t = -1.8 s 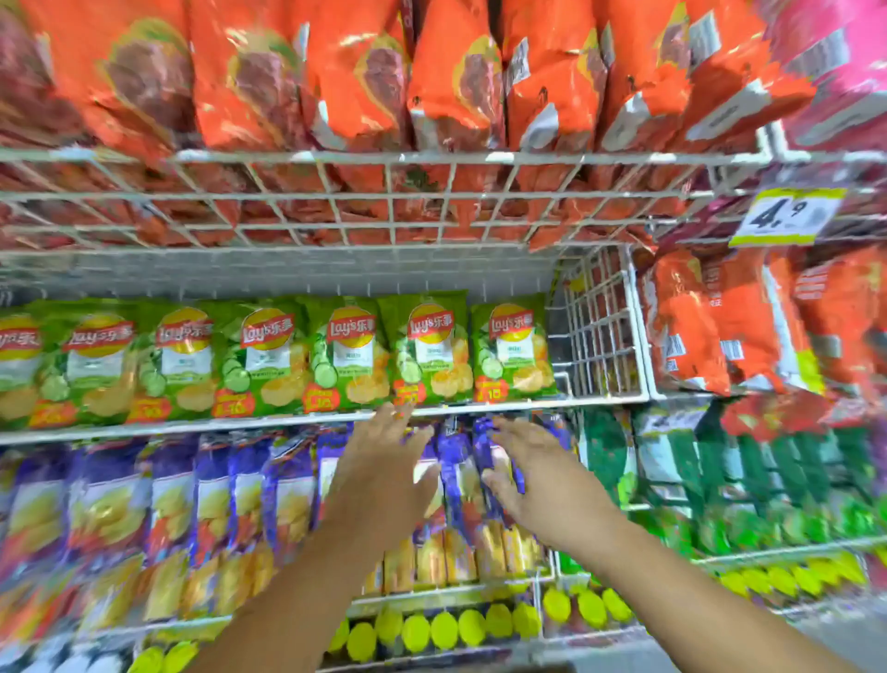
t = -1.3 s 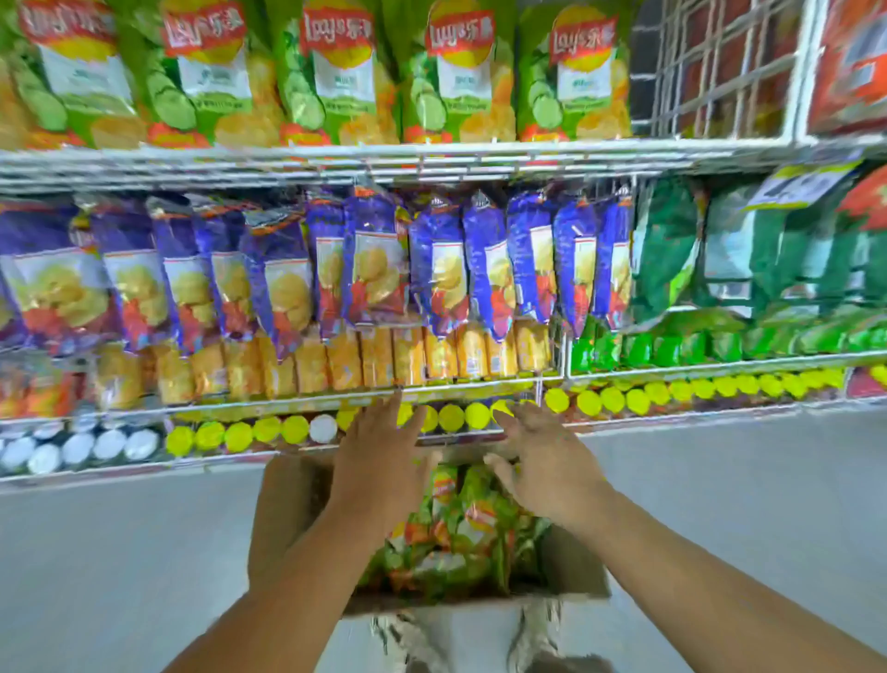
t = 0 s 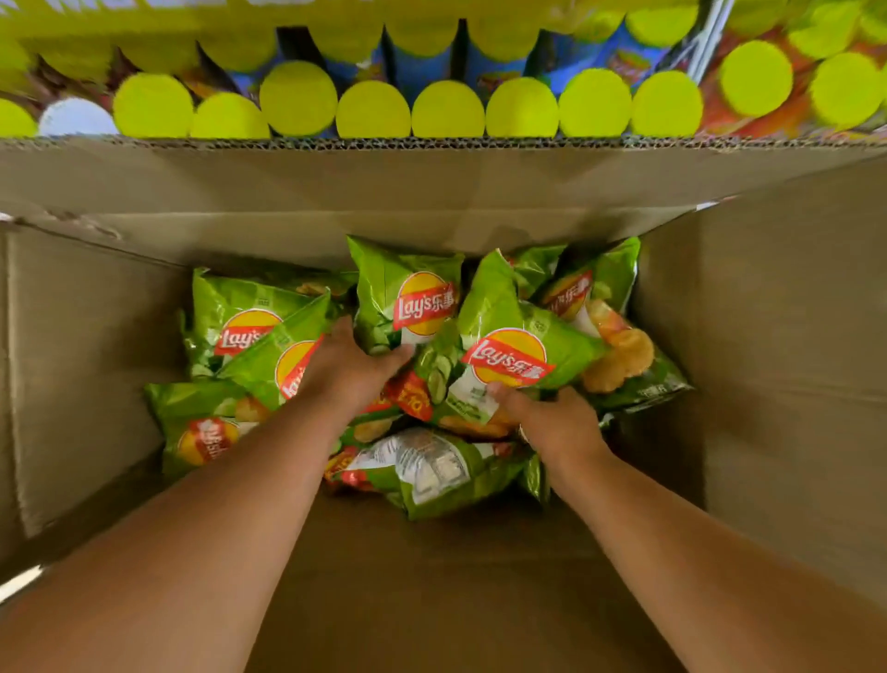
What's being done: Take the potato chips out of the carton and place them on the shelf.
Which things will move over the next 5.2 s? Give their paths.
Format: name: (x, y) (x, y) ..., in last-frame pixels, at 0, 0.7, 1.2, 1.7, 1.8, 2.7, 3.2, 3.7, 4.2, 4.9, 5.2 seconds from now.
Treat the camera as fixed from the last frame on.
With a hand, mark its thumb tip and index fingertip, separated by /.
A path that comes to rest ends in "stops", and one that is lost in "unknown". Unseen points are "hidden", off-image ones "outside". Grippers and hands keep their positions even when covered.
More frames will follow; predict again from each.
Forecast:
green Lay's chip bag: (407, 305) (324, 372) hidden hidden hidden hidden hidden hidden hidden hidden hidden
green Lay's chip bag: (502, 358) (539, 352) hidden hidden hidden hidden hidden hidden hidden hidden hidden
left hand: (413, 344)/(373, 330) (324, 366)/(274, 329) unknown
right hand: (489, 383)/(524, 380) (592, 339)/(616, 306) unknown

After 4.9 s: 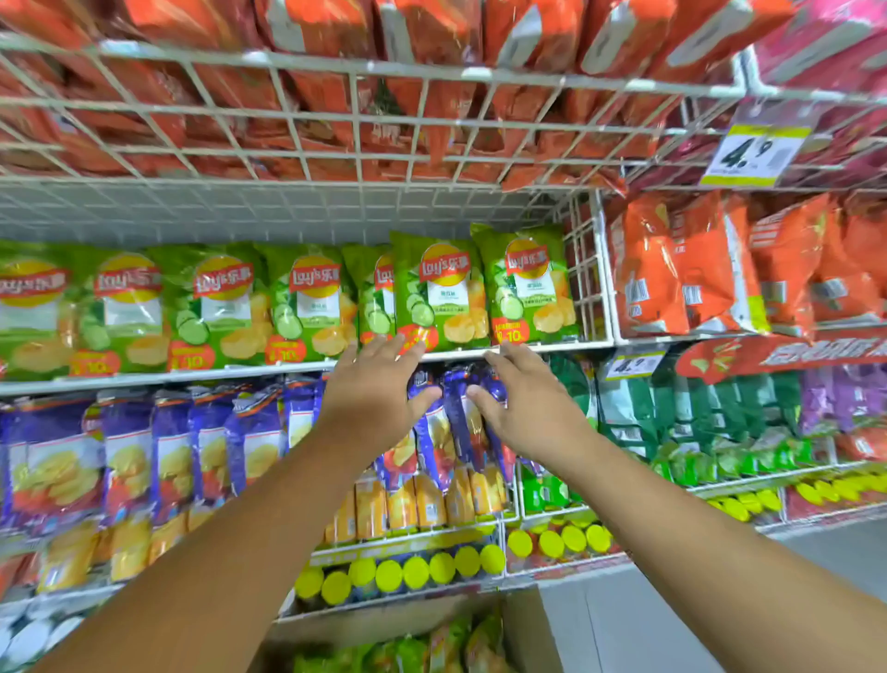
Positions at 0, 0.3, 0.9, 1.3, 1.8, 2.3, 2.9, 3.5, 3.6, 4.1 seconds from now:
green Lay's chip bag: outside outside outside outside outside outside outside outside outside (211, 522)
green Lay's chip bag: (447, 670) (447, 670) (447, 670) (447, 670) (447, 670) (445, 670) outside (419, 640) (415, 604) (413, 480)
left hand: (439, 389)/(422, 341) (418, 506)/(405, 457) outside/(383, 645) outside outside outside outside outside (254, 664)/(241, 656) (197, 486)/(189, 475)
right hand: (469, 390)/(491, 359) (457, 508)/(472, 466) (457, 648)/(462, 607) (443, 664)/(457, 634) (441, 654)/(463, 656) (436, 661)/(458, 663) (420, 671)/(433, 659) (428, 642)/(431, 620) (424, 613)/(428, 590) (435, 482)/(435, 464)

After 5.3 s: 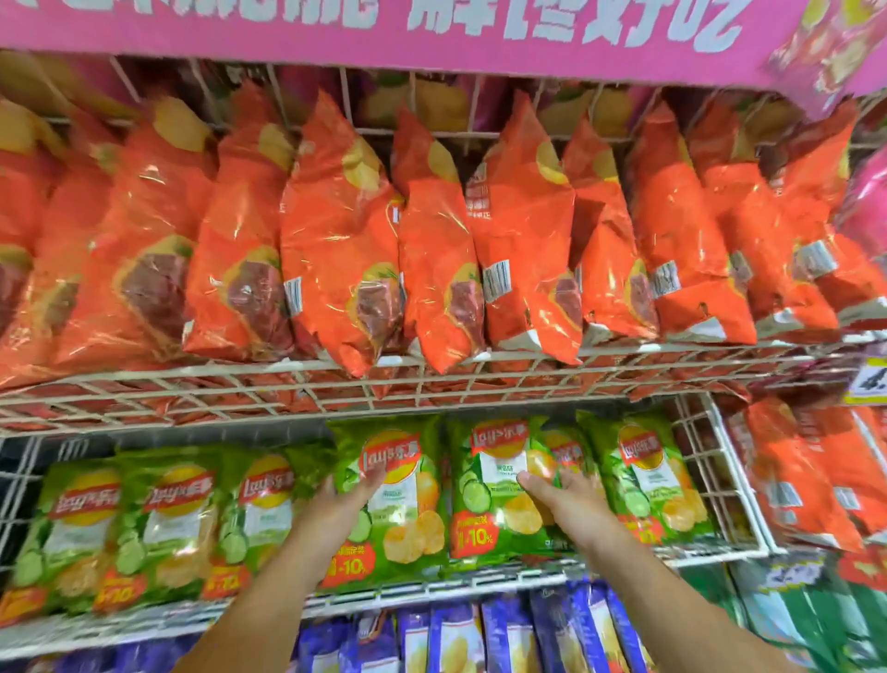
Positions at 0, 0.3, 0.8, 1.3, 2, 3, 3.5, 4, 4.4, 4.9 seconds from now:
green Lay's chip bag: (499, 486) (475, 501) (476, 499) (468, 499) (483, 521) stops
left hand: (384, 459)/(340, 465) (381, 481)/(333, 488) (395, 481)/(339, 484) (414, 551)/(402, 450) (436, 552)/(426, 496) outside outside outside outside outside
right hand: (503, 471)/(518, 484) (483, 498)/(499, 514) (485, 492)/(509, 479) (444, 534)/(463, 449) (470, 547)/(481, 513) outside outside outside outside outside

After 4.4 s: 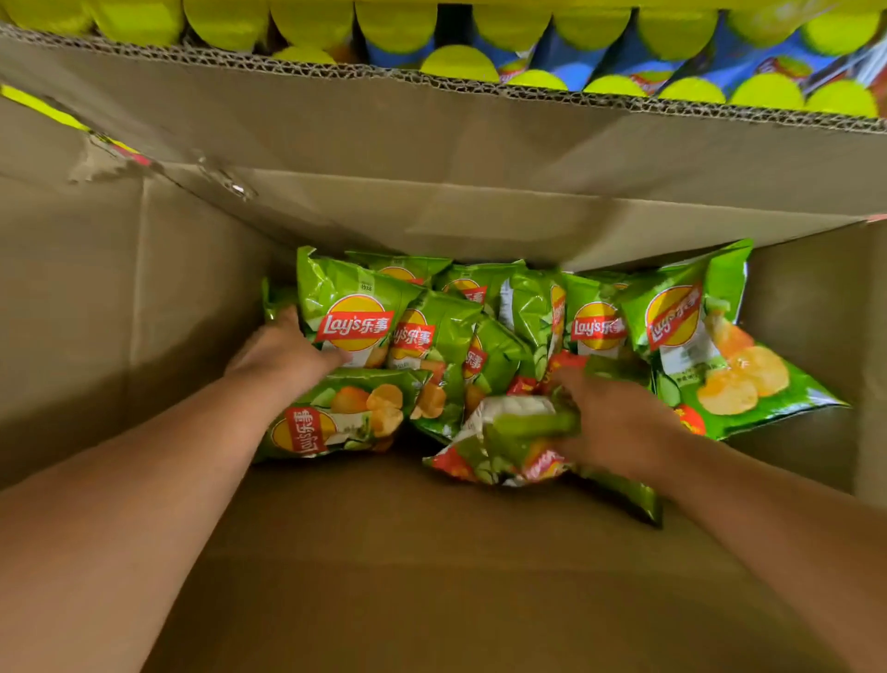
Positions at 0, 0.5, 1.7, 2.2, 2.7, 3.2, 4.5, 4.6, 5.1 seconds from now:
green Lay's chip bag: (506, 441) (483, 375) hidden hidden hidden hidden hidden hidden hidden
left hand: (354, 349)/(305, 318) (365, 333)/(331, 301) unknown
right hand: (541, 434)/(544, 373) (500, 343)/(529, 311) unknown

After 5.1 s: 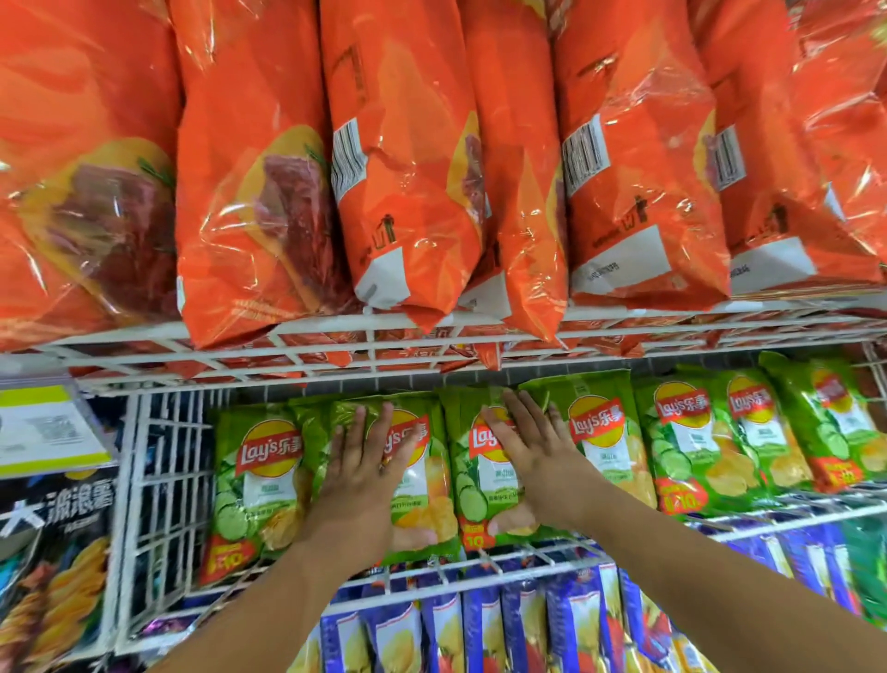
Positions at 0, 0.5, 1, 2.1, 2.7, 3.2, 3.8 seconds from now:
green Lay's chip bag: (398, 475) (393, 474) (396, 470) (393, 457) stops
green Lay's chip bag: (496, 465) (492, 465) (506, 468) (537, 445) stops
left hand: (440, 531)/(417, 418) (439, 496)/(427, 420) (450, 494)/(433, 424) outside outside outside outside
right hand: (485, 530)/(491, 403) (466, 480)/(479, 410) (487, 480)/(502, 402) outside outside outside outside

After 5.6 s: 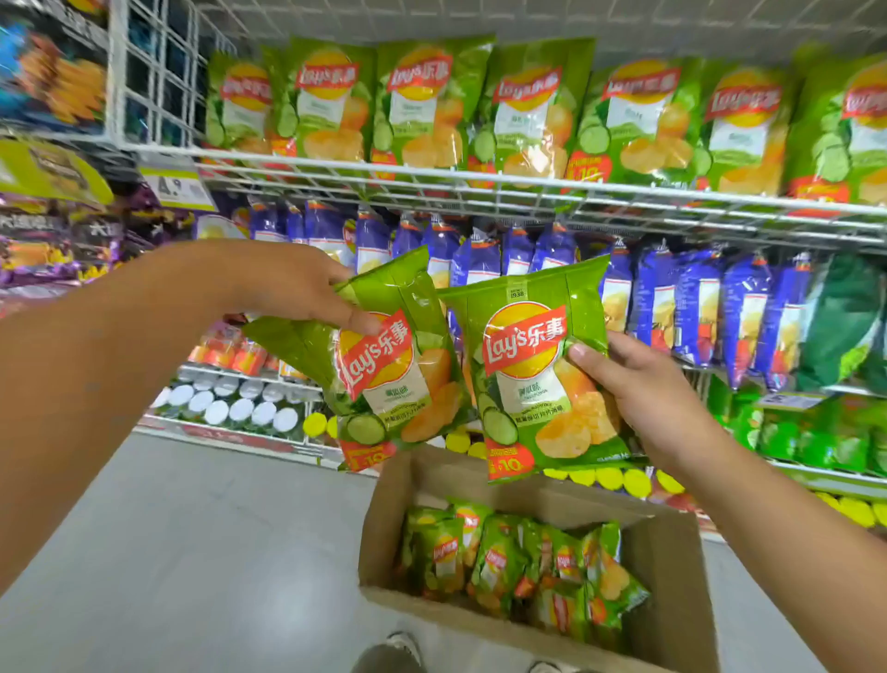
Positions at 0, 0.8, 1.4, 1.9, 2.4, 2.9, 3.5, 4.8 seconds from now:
green Lay's chip bag: (381, 364) (181, 116) (188, 44) (202, 55) (203, 51) (220, 94) (230, 94) (219, 89)
green Lay's chip bag: (541, 368) (398, 138) (334, 73) (332, 78) (320, 76) (350, 94) (313, 80) (283, 80)
left hand: (377, 337)/(345, 297) (142, 4)/(162, 0) outside outside (200, 64)/(163, 30) (206, 83)/(211, 106) (197, 86)/(170, 49) (221, 115)/(203, 57)
right hand: (571, 352)/(560, 345) (437, 88)/(425, 90) (364, 28)/(367, 42) (351, 26)/(375, 47) (348, 31)/(346, 42) (364, 21)/(416, 58) (344, 39)/(341, 58) (309, 41)/(309, 52)

